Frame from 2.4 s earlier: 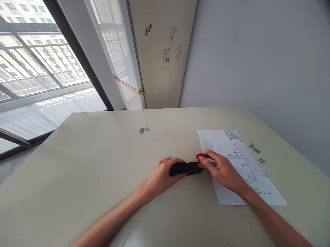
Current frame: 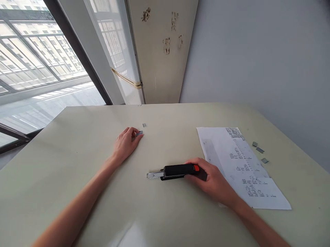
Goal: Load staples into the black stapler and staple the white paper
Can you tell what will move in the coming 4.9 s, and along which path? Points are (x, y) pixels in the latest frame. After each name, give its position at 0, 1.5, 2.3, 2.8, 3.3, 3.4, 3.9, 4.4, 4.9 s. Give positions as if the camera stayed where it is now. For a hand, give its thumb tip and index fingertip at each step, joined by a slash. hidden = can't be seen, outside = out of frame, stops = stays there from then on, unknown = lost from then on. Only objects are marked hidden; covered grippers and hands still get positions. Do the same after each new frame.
strip of staples: (138, 134) (146, 156) (148, 153) (147, 157) (145, 164) (145, 165) (143, 171) (150, 176) (151, 176)
left hand: (142, 134)/(138, 134) (146, 157)/(149, 157) (146, 151)/(149, 149) (146, 157)/(147, 158) (146, 165)/(147, 163) (144, 165)/(145, 164) (141, 171)/(143, 170) (151, 178)/(153, 175) (150, 178)/(153, 176)

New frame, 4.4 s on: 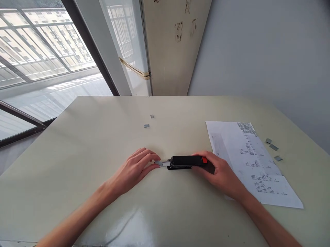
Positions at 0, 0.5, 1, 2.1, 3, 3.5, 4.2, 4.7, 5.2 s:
strip of staples: (158, 163) (158, 163) (159, 164) (163, 164) (160, 164) (162, 167) (146, 166) (148, 164) (150, 162)
left hand: (158, 165)/(160, 163) (157, 165)/(160, 163) (161, 166)/(164, 165) (162, 165)/(167, 165) (160, 165)/(162, 161) (160, 169)/(163, 169) (146, 169)/(150, 167) (150, 169)/(150, 165) (152, 165)/(152, 161)

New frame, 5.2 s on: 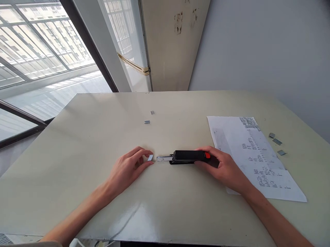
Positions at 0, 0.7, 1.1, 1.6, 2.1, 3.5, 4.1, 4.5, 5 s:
black stapler: (193, 156) (193, 156) (193, 156) (193, 156) (191, 168) (265, 180) (276, 183) (242, 179) (226, 171)
white printed paper: (251, 154) (251, 154) (251, 154) (251, 154) (251, 154) (251, 154) (167, 208) (157, 195) (156, 192)
strip of staples: (151, 158) (164, 158) (164, 158) (165, 159) hidden hidden hidden hidden hidden
left hand: (152, 160)/(153, 156) (158, 162)/(166, 157) (161, 160)/(165, 156) (162, 161)/(167, 156) (167, 183)/(170, 179) (208, 191)/(218, 170) (171, 197)/(182, 174) (171, 164)/(171, 146) (182, 151)/(176, 143)
right hand: (196, 160)/(195, 155) (197, 160)/(194, 154) (197, 160)/(195, 155) (197, 160)/(194, 154) (196, 170)/(192, 162) (268, 189)/(264, 180) (283, 193)/(276, 181) (246, 186)/(242, 176) (227, 177)/(227, 169)

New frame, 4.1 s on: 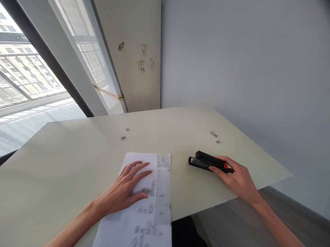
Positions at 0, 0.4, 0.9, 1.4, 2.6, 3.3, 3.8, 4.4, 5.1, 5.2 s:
black stapler: (210, 163) (193, 166) (185, 164) (182, 164) (172, 162) (169, 161) stops
white printed paper: (142, 202) (134, 198) (134, 198) (132, 195) (140, 194) (142, 196) (143, 196) stops
left hand: (146, 196)/(153, 174) (145, 169)/(144, 154) (152, 157)/(149, 153) (149, 155)/(146, 154) (159, 187)/(166, 169) (161, 187)/(167, 171) stops
right hand: (212, 167)/(212, 162) (194, 169)/(195, 165) (185, 168)/(187, 163) (182, 168)/(182, 163) (168, 149)/(166, 147) (161, 149)/(160, 145) (160, 150)/(160, 147) stops

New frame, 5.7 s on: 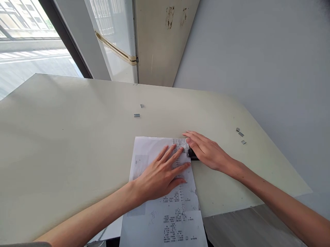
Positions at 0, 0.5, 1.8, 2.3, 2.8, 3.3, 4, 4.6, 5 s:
black stapler: (194, 155) (193, 155) (199, 152) (187, 132) (185, 129) (185, 129) (221, 137) (213, 122) (186, 126)
white printed paper: (162, 188) (162, 188) (145, 180) (130, 165) (132, 155) (130, 156) (193, 154) (219, 138) (217, 142)
left hand: (185, 181)/(191, 165) (185, 181)/(191, 165) (166, 172)/(174, 155) (146, 154)/(157, 140) (145, 143)/(154, 127) (138, 149)/(146, 129) (185, 151)/(190, 135) (204, 147)/(204, 140) (186, 164)/(192, 161)
right hand: (188, 139)/(182, 135) (188, 141)/(182, 136) (203, 155)/(200, 147) (189, 135)/(187, 129) (187, 131)/(183, 125) (187, 131)/(184, 126) (225, 141)/(219, 134) (217, 126)/(212, 121) (188, 130)/(186, 124)

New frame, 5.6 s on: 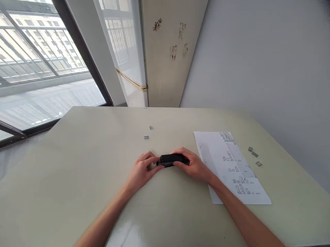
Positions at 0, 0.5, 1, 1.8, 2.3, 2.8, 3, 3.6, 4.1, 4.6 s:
black stapler: (173, 161) (173, 159) (172, 160) (173, 168) (172, 172) (172, 176) (172, 173) (177, 157) stops
left hand: (163, 165)/(162, 162) (162, 165)/(161, 159) (136, 145)/(140, 148) (143, 149)/(151, 147) (147, 154)/(150, 147) (148, 158)/(147, 147) (143, 152)/(143, 147) (157, 161)/(154, 145) (157, 163)/(155, 146) (153, 153)/(152, 153)
right hand: (175, 161)/(172, 155) (185, 149)/(178, 147) (177, 159)/(174, 155) (176, 160)/(168, 166) (174, 164)/(165, 168) (174, 171)/(165, 172) (175, 170)/(167, 168) (179, 158)/(176, 151) (179, 158)/(177, 151) (177, 162)/(174, 154)

